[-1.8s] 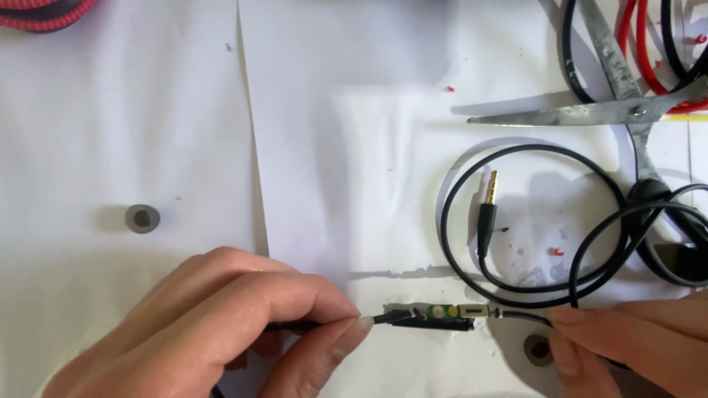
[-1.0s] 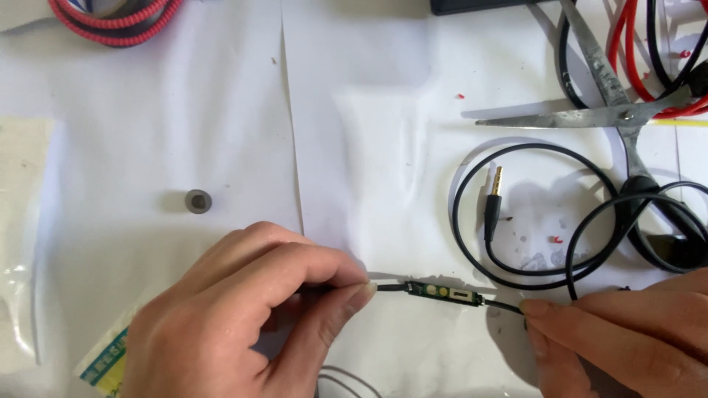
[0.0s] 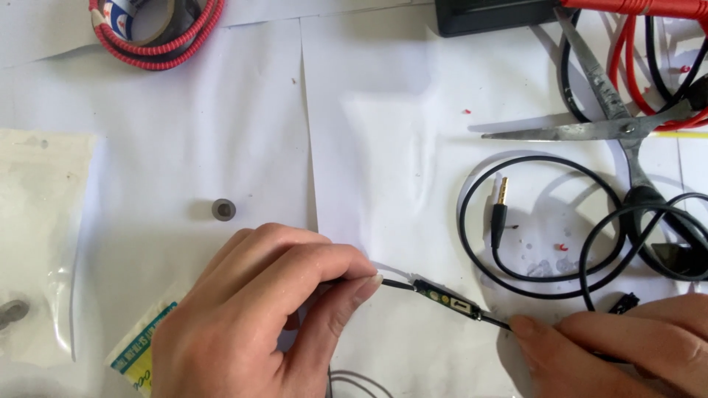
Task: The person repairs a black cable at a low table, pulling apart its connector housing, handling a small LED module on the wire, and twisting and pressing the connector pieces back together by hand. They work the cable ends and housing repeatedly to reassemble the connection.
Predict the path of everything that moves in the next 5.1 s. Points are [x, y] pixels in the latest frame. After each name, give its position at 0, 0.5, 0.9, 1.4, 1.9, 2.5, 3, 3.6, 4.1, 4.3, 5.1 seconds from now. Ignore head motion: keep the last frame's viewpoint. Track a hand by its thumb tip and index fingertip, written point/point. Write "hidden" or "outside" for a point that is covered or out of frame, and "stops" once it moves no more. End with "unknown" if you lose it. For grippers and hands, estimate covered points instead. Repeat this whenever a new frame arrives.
black earphone cable with inline circuit module: [447, 300] [448, 307] [448, 307] [454, 300] [458, 302] [461, 302] [461, 300] [477, 305] [480, 308] [482, 311] [478, 314]
black plastic housing base: [447, 296] [447, 299] [451, 302] [458, 297] [461, 305] [465, 306] [464, 305] [481, 314] [482, 313] [484, 316] [484, 327]
left hand: [362, 283]/[363, 284] [406, 300]/[391, 298] [405, 303]/[400, 303] [409, 291]/[403, 297] [416, 287]/[415, 295] [414, 285]/[415, 295] [420, 278]/[420, 285] [429, 280]/[454, 272] [437, 275]/[451, 282] [440, 276]/[451, 285] [458, 372]/[473, 343]
right hand: [516, 345]/[516, 350] [516, 335]/[514, 355] [519, 340]/[508, 357] [525, 340]/[517, 346] [535, 335]/[518, 356] [536, 342]/[524, 368] [540, 340]/[521, 363] [552, 340]/[521, 369] [542, 369]/outside [537, 367]/outside outside

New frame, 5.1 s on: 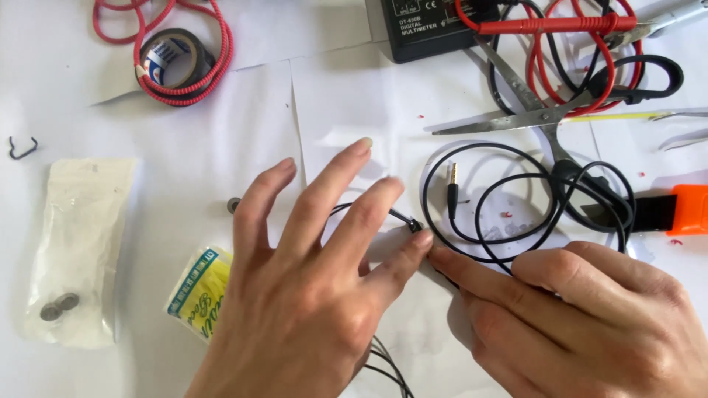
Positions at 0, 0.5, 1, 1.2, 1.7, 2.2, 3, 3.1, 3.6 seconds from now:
black earphone cable with inline circuit module: [417, 228] [434, 265] [430, 275] [429, 280] [430, 257] [430, 275] [424, 275] [426, 270] [417, 263]
black plastic housing base: [416, 227] [434, 266] [430, 275] [429, 280] [430, 257] [430, 275] [425, 276] [426, 271] [417, 264]
left hand: [404, 265]/[415, 248] [400, 268]/[402, 253] [373, 288]/[379, 270] [393, 298]/[390, 269] [402, 302]/[384, 278] [416, 313]/[389, 289] [408, 310]/[382, 289] [411, 308]/[382, 288] [382, 287]/[376, 303]
right hand: [466, 285]/[487, 319] [469, 286]/[479, 287] [442, 292]/[452, 285] [444, 287]/[452, 281] [535, 255]/[498, 248] [683, 252]/[636, 245] [577, 295]/[530, 279] [529, 302]/[483, 283] [520, 260]/[487, 239]

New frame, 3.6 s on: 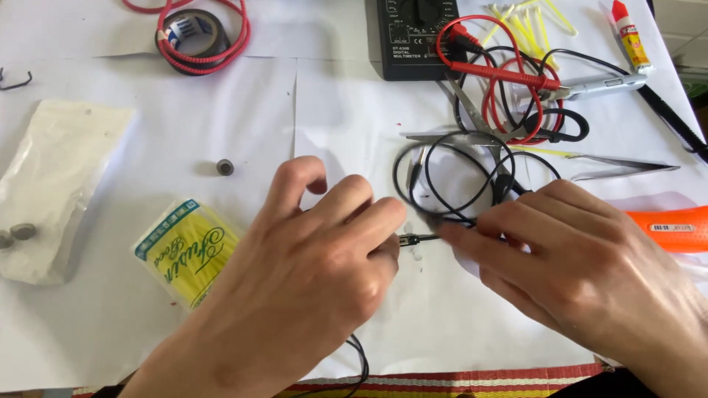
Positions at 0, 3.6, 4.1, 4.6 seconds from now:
black earphone cable with inline circuit module: [407, 239] [402, 265] [405, 266] [431, 235]
black plastic housing base: [407, 240] [402, 266] [405, 268] [431, 235]
left hand: [375, 257]/[366, 272] [378, 288]/[368, 262] [381, 293]/[380, 252] [405, 246]/[392, 252]

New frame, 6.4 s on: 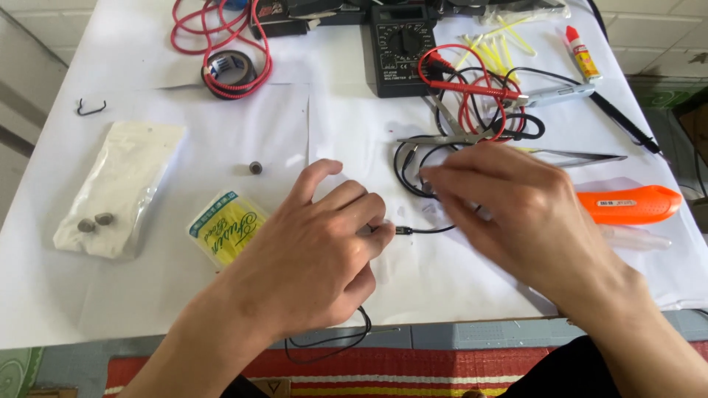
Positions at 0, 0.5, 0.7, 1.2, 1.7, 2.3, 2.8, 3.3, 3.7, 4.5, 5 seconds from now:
black earphone cable with inline circuit module: [402, 230] [404, 229] [406, 228] [386, 228] [397, 229] [397, 229] [399, 229] [397, 226] [395, 225] [395, 226] [382, 230]
black plastic housing base: [402, 231] [404, 230] [406, 229] [386, 229] [397, 230] [397, 230] [399, 230] [398, 228] [396, 227] [395, 228] [383, 232]
black plastic housing cover: hidden [411, 216] [419, 206] [421, 221] [417, 222] [421, 264] [418, 263] [402, 225] [398, 224] [397, 222] [384, 229]
gray silicone ear tip: [427, 186] [439, 174] stops
left hand: [366, 261]/[381, 232] [357, 264]/[381, 236] [360, 268]/[384, 235] [366, 226]/[382, 204] [391, 235]/[383, 230] [382, 230]/[376, 233] [384, 233]/[380, 236] [384, 231]/[379, 233] [382, 234]/[383, 234] [380, 228]/[378, 225] [375, 234]/[376, 224]
right hand: [449, 203]/[428, 185] [445, 230]/[426, 215] [444, 237]/[416, 223] [442, 242]/[412, 220] [442, 243]/[409, 227] [471, 266]/[453, 249] [433, 265]/[429, 259] [423, 229]/[419, 219] [421, 229]/[418, 221] [421, 228]/[418, 218] [403, 236]/[399, 226]

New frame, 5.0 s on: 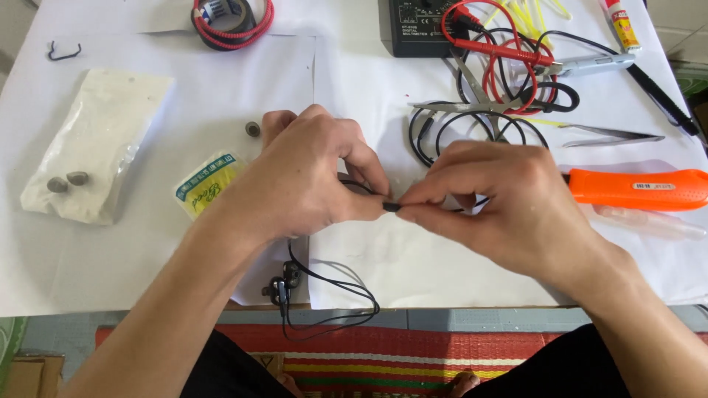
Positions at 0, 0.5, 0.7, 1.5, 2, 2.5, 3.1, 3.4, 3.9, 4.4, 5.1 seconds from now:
black earphone cable with inline circuit module: [391, 207] [390, 205] [391, 207] [402, 201] [398, 199] [396, 201] [401, 199] [411, 199] [412, 196] [417, 193] [416, 190]
black plastic housing base: [391, 209] [390, 208] [391, 209] [402, 204] [398, 203] [396, 205] [401, 201] [411, 200] [412, 198] [417, 196] [416, 191]
black plastic housing cover: [392, 206] [392, 206] [392, 206] [402, 199] [399, 196] [398, 197] [401, 197] [411, 197] [411, 195] [415, 192] [414, 189]
left hand: [382, 211]/[383, 200] [384, 212]/[382, 203] [384, 207]/[380, 206] [379, 211]/[376, 216] [363, 212]/[372, 216] [359, 199]/[380, 207] [367, 203]/[364, 218] [396, 198]/[383, 201] [398, 199]/[393, 202] [392, 200]/[393, 208] [397, 189]/[391, 196]
right hand: [415, 214]/[411, 203] [414, 208]/[412, 198] [413, 213]/[410, 202] [431, 211]/[420, 196] [436, 214]/[424, 196] [436, 215]/[427, 199] [439, 214]/[428, 199] [441, 213]/[430, 199] [441, 202]/[428, 194] [451, 209]/[433, 187] [443, 196]/[432, 185]

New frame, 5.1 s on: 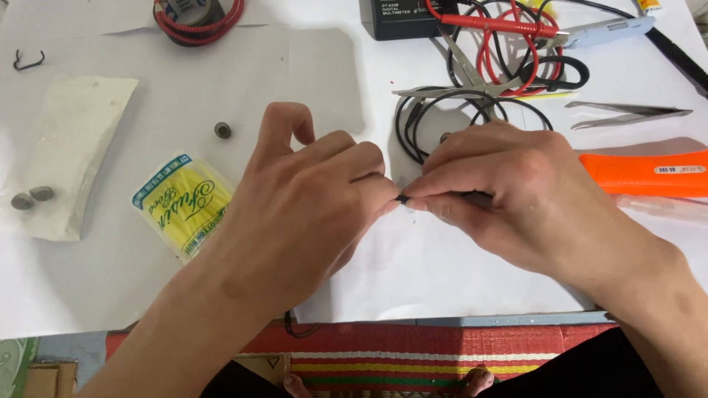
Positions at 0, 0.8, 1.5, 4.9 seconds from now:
black earphone cable with inline circuit module: [402, 199] [422, 197] [424, 196] [415, 208]
black plastic housing base: [402, 200] [422, 199] [424, 198] [415, 211]
black plastic housing cover: [402, 198] [422, 196] [424, 195] [415, 205]
left hand: [380, 199]/[374, 207] [395, 209]/[396, 214] [403, 204]/[408, 195] [388, 217]/[390, 220]
right hand: [433, 205]/[420, 193] [475, 214]/[449, 198] [473, 216]/[449, 191] [462, 218]/[446, 200]

